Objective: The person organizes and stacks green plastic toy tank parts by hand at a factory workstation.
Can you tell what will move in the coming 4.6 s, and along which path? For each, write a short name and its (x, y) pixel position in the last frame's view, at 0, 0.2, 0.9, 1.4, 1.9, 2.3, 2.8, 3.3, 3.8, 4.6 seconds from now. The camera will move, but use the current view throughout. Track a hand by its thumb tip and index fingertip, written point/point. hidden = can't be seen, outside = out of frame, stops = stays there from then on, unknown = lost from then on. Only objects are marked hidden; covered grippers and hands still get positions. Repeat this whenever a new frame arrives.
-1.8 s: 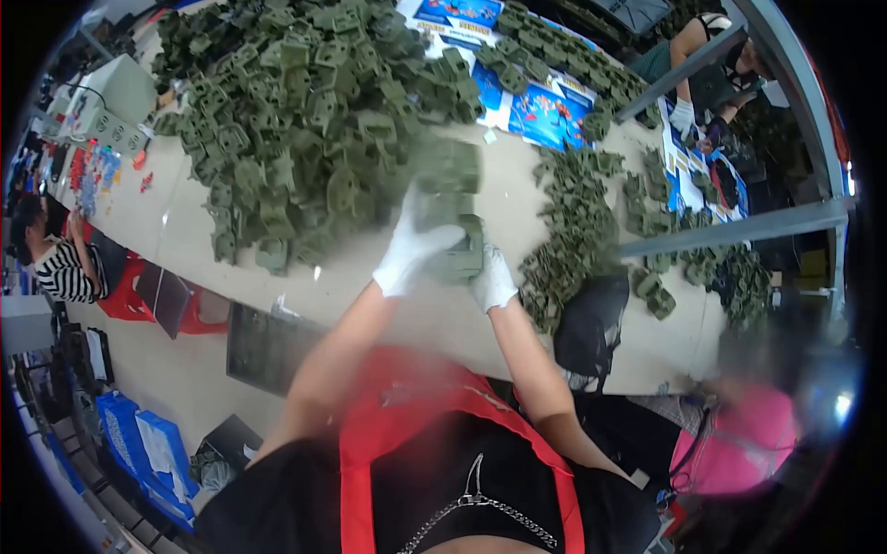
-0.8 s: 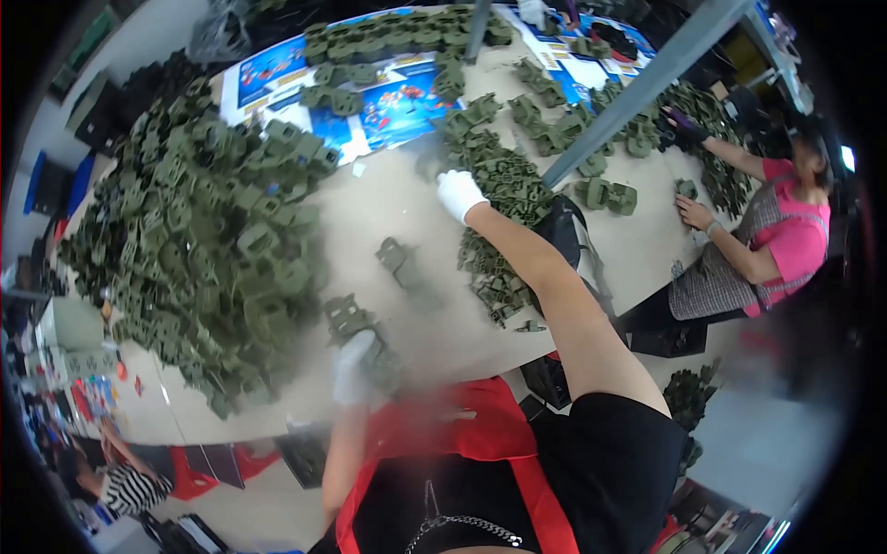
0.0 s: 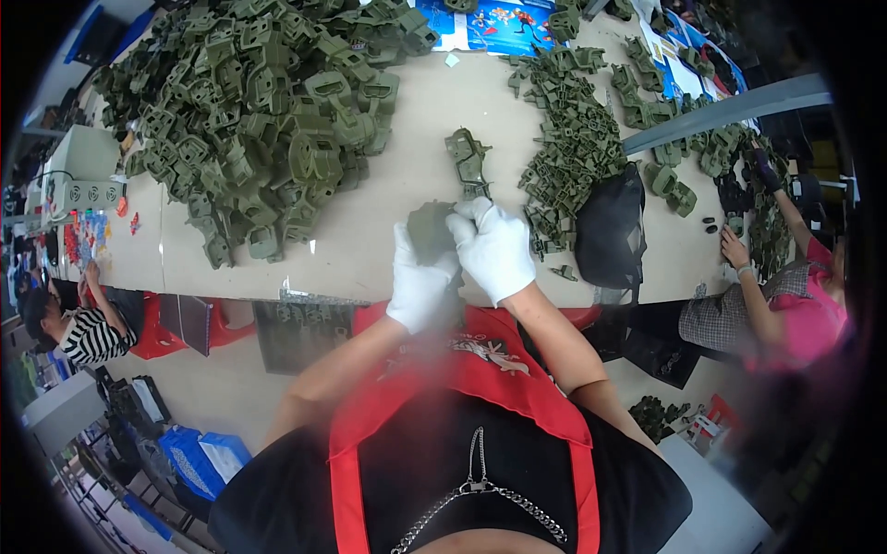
green toy vehicle body half: (432, 252) (440, 245) (422, 233) (427, 253) (425, 260) (419, 262) (414, 248) (410, 239) (404, 240) (432, 296)
green toy vehicle body half: (468, 165) (468, 165) (468, 165) (468, 165) (468, 165) (468, 165) (465, 167) (481, 194) (430, 237) (441, 279)
small green plastic part: hidden hidden (511, 73) (462, 276) (458, 287) (453, 280) hidden hidden hidden hidden
left hand: (457, 246)/(440, 215) (462, 246)/(439, 215) (433, 239)/(433, 223) (436, 249)/(428, 235) (440, 261)/(430, 245) (433, 270)/(435, 260) (412, 235)/(419, 228) (379, 230)/(411, 224) (414, 242)/(433, 214) (404, 302)/(392, 266)
right hand: (454, 217)/(464, 211) (457, 218)/(464, 215) (502, 88)/(506, 83) (469, 277)/(464, 269) (465, 297)/(469, 289) (450, 294)/(454, 290) (465, 186)/(489, 168) (482, 181)/(495, 163) (440, 235)/(437, 216) (456, 299)/(454, 246)

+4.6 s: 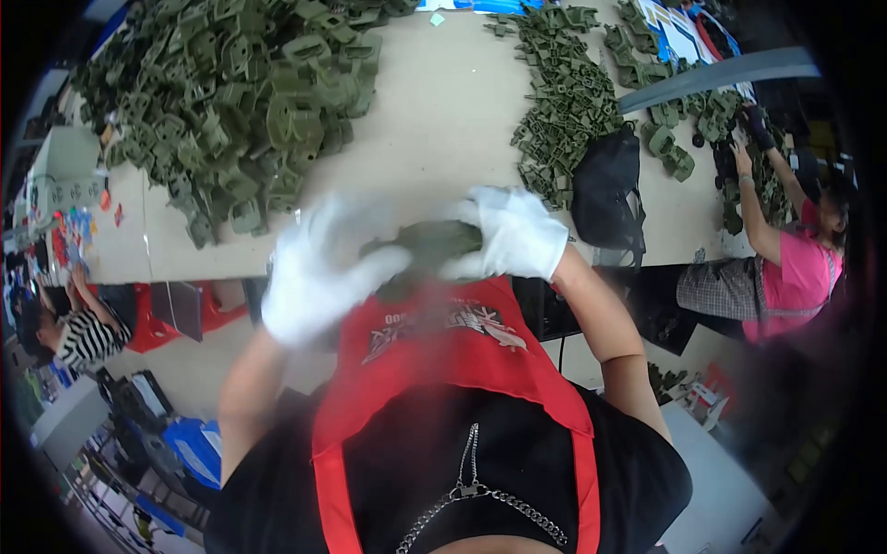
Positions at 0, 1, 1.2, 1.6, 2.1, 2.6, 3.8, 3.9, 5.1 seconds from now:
green toy vehicle body half: (423, 260) (451, 276) (422, 261) (424, 272) (428, 254) (505, 176) hidden hidden hidden
green toy vehicle body half: (432, 241) (447, 259) (426, 249) (430, 262) (443, 251) (539, 177) hidden hidden hidden
left hand: (393, 269)/(378, 231) (421, 292)/(405, 236) (433, 288)/(416, 247) (438, 295)/(419, 249) (437, 284)/(438, 219) (531, 259)/(515, 195) (415, 204)/(398, 198) (418, 206)/(401, 199) (390, 232)/(394, 178)
right hand: (449, 262)/(445, 206) (514, 254)/(517, 223) (431, 269)/(434, 229) (436, 286)/(420, 243) (437, 304)/(446, 238) (553, 237)/(577, 136) (627, 96)/(625, 91) (468, 84)/(471, 75) (453, 210)/(453, 187)

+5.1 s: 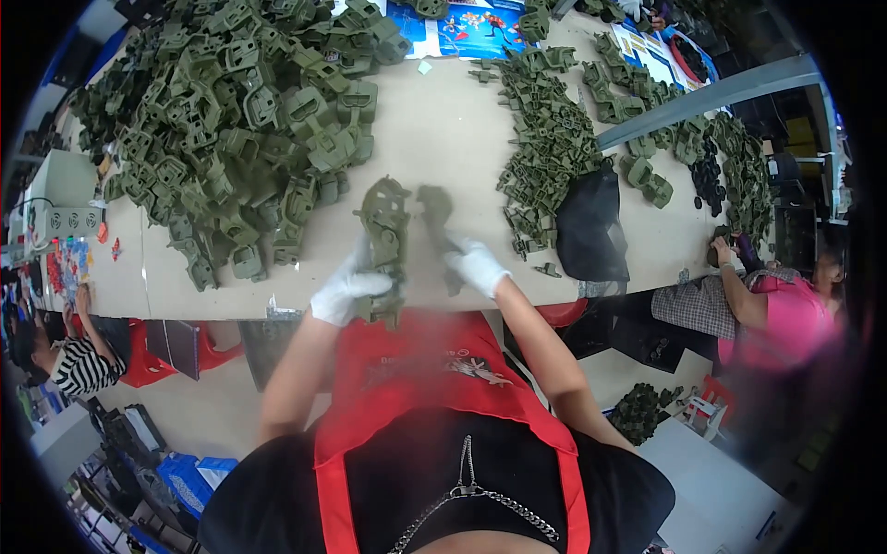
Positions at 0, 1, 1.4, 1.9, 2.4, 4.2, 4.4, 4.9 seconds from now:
green toy vehicle body half: (384, 249) (392, 224) (410, 249) (420, 248) (413, 244) (380, 267) (389, 264) (391, 256)
green toy vehicle body half: (441, 235) (439, 244) (439, 244) (439, 244) (439, 244) (433, 213) (442, 220) (418, 250)
small green plastic part: hidden (491, 128) (440, 218) (435, 208) hidden hidden hidden hidden
left hand: (388, 282)/(389, 229) (404, 218)/(405, 194) (427, 252)/(412, 214) (445, 254)/(422, 219) (427, 245)/(416, 219) (341, 250)/(380, 244) (343, 253)/(386, 241) (370, 266)/(385, 219)
right hand: (445, 257)/(443, 235) (481, 137)/(491, 133) (438, 231)/(440, 220) (437, 213)/(446, 211) (434, 203)/(440, 197) (443, 241)/(452, 214) (444, 208)/(446, 183) (426, 236)/(420, 208)

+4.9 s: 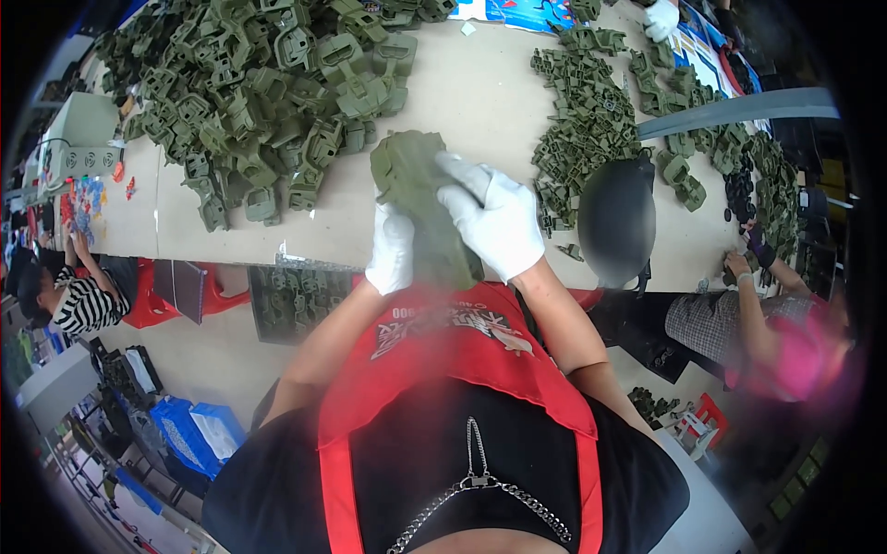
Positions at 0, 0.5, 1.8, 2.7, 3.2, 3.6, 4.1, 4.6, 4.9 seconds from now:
green toy vehicle body half: (413, 208) (400, 188) (465, 281) (470, 272) (545, 200) (650, 229) (676, 174) hidden hidden
green toy vehicle body half: (443, 204) (415, 171) (463, 262) (479, 261) (567, 189) (654, 214) (681, 165) hidden hidden
green toy vehicle body half: (346, 79) (346, 79) (346, 79) (346, 79) (346, 79) (343, 77) (339, 75) (459, 181) (439, 195)
green toy vehicle body half: (360, 73) (360, 73) (360, 73) (360, 73) (360, 73) (357, 71) (352, 69) (476, 169) (464, 193)
left hand: (388, 214)/(412, 169) (408, 174)/(417, 141) (435, 293)/(427, 230) (461, 283)/(456, 235) (558, 230)/(552, 176) (628, 269)/(605, 207) (375, 78)/(316, 74) (438, 185)/(435, 131) (452, 223)/(424, 171)
right hand: (453, 191)/(450, 160) (453, 219)/(464, 170) (532, 259)/(526, 236) (467, 270)/(456, 230) (530, 233)/(538, 211) (675, 189)/(663, 183) (684, 144)/(685, 139) (474, 212)/(461, 170) (468, 218)/(467, 185)

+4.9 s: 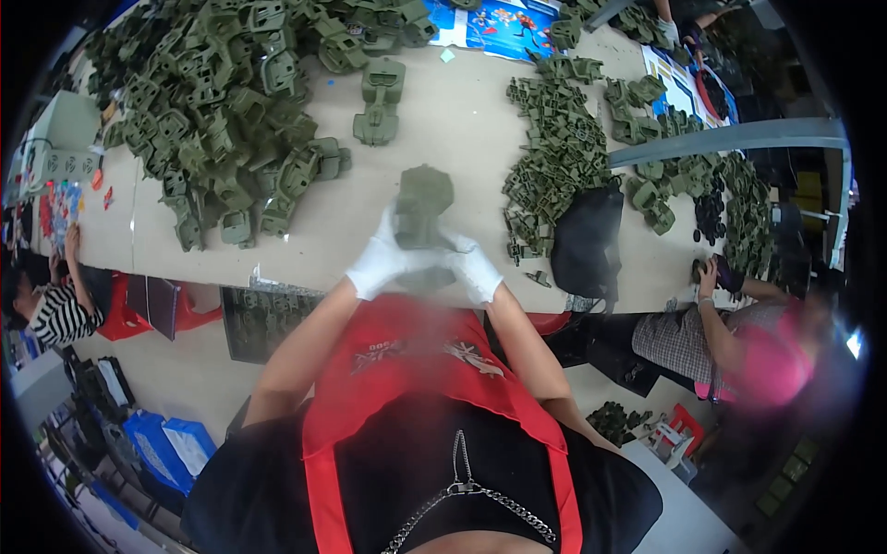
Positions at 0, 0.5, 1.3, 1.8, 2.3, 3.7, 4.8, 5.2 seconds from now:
green toy vehicle body half: (413, 226) (393, 213) (420, 242) (425, 240) (416, 240) (390, 257) (387, 249) (396, 235)
green toy vehicle body half: (438, 226) (421, 178) (421, 178) (421, 178) (421, 178) (421, 178) (420, 246) (420, 228)
small green plastic part: hidden (513, 98) (448, 223) (443, 195) hidden hidden hidden hidden
left hand: (425, 254)/(399, 200) (391, 197)/(406, 194) (434, 233)/(420, 202) (445, 245)/(430, 207) (425, 237)/(419, 210) (402, 271)/(400, 256) (356, 261)/(407, 211) (417, 238)/(413, 198)
right hand: (441, 249)/(441, 216) (500, 106)/(519, 96) (450, 230)/(459, 228) (451, 202)/(457, 202) (464, 162)/(462, 157) (416, 291)/(425, 287) (426, 248)/(421, 223) (417, 226)/(416, 195)

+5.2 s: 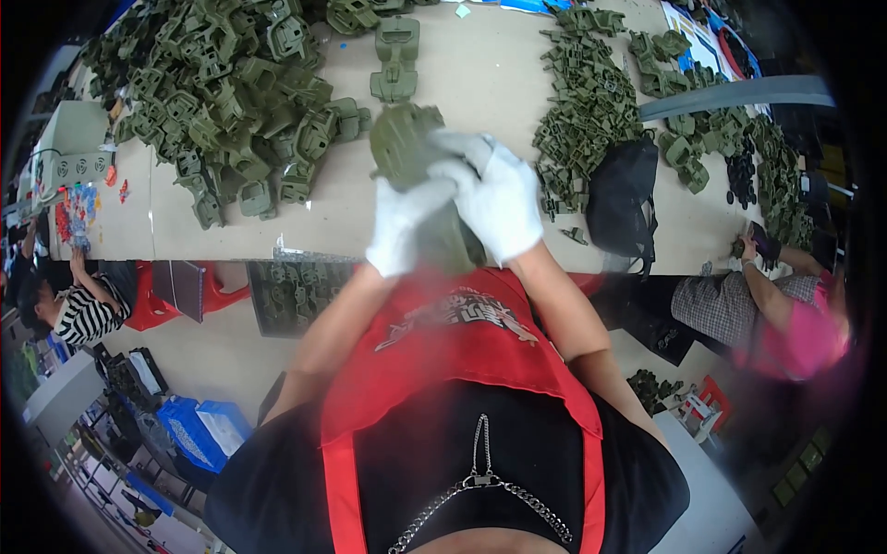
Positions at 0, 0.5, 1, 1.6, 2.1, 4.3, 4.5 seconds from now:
green toy vehicle body half: (419, 187) (392, 172) (467, 254) (472, 262) (442, 254) hidden hidden
green toy vehicle body half: (443, 177) (406, 153) (470, 234) (472, 241) (453, 243) hidden hidden
green toy vehicle body half: (388, 60) (388, 60) (388, 60) (388, 60) (388, 60) (417, 198) (405, 194)
green toy vehicle body half: (405, 61) (405, 61) (405, 61) (405, 61) (405, 61) (464, 183) (464, 160)
left hand: (441, 187)/(434, 148) (397, 165)/(406, 135) (469, 287)/(458, 224) (438, 285)/(424, 222) (437, 272)/(433, 234) (432, 237)/(426, 160) (409, 215)/(415, 180)
right hand: (440, 175)/(437, 142) (453, 183)/(456, 157) (480, 278)/(464, 216) (533, 249)/(528, 217) (450, 258)/(451, 224) (467, 210)/(459, 201) (466, 189)/(469, 181)

